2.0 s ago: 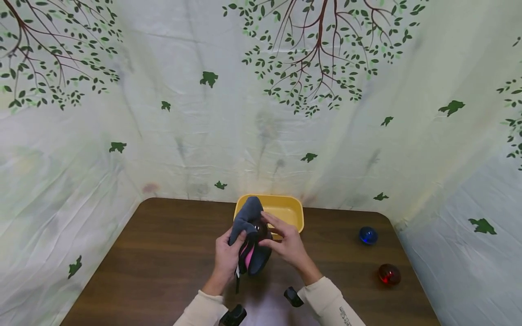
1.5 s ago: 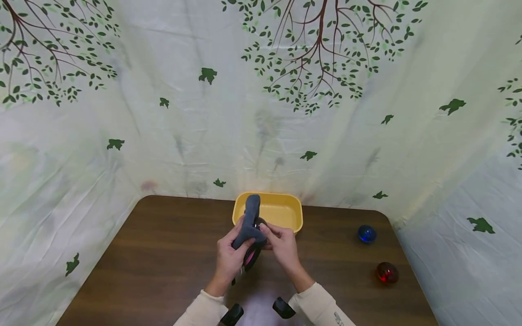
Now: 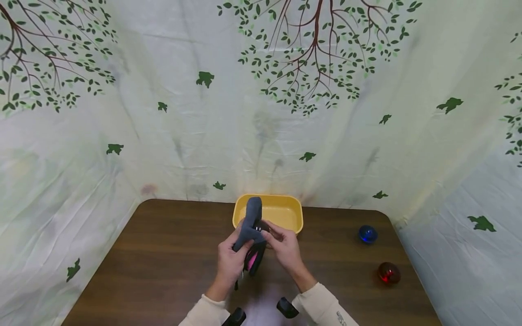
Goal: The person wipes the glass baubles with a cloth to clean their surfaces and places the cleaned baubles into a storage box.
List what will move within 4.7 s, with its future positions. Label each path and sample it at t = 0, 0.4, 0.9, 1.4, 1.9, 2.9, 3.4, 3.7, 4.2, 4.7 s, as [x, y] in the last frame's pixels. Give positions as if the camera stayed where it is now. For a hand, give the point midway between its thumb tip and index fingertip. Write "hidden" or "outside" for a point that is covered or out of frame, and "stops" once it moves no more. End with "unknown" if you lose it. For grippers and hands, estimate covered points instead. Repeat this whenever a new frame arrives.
grey-blue cloth with pink patch: [250, 235] [252, 234] [236, 231] [226, 233] [224, 234] [228, 232] [229, 232] [229, 232] [227, 231] [221, 230]
red glass bauble: [261, 229] [259, 233] [268, 227] [264, 223] [245, 231] stops
left hand: [244, 230] [246, 230] [224, 224] [215, 228] [212, 229] [217, 228] [218, 228] [217, 228] [216, 228] [210, 227]
right hand: [254, 226] [254, 227] [266, 217] [259, 216] [263, 217] [297, 217] [340, 227] [362, 236] [377, 252] [377, 265]

